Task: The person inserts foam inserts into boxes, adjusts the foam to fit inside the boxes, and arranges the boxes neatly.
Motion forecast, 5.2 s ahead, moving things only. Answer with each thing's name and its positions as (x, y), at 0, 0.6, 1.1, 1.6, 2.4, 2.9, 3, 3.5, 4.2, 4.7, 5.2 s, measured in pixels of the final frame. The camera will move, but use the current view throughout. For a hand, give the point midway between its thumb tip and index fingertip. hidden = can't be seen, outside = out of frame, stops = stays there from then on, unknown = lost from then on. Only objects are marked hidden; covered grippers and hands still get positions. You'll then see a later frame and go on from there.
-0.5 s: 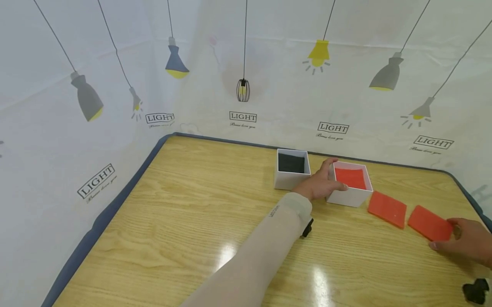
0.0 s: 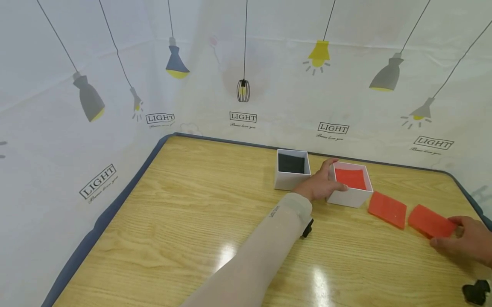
red foam insert: hidden (429, 205) (407, 187) (378, 177) (355, 175) (353, 176) stops

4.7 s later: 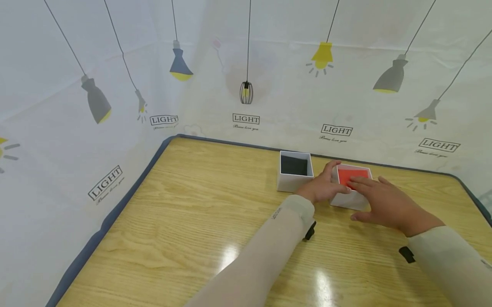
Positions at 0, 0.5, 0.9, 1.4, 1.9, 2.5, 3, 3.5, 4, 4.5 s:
red foam insert: (392, 215) (392, 215) (392, 215) (392, 215) (392, 215) (392, 215) (389, 214) (390, 212) (396, 205) (398, 190)
right hand: (344, 198) (342, 198) (342, 197) (361, 183) (388, 190) (394, 208) (394, 214) (395, 214) (399, 207) (402, 193)

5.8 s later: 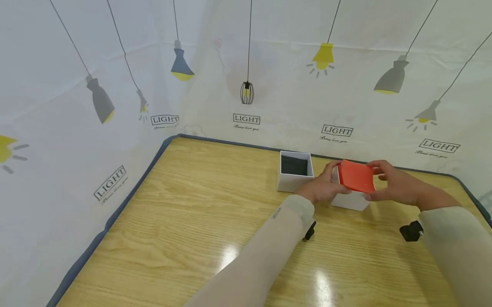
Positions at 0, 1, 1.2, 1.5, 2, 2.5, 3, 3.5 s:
right hand: (360, 179) (349, 188) (346, 190) (345, 191) stops

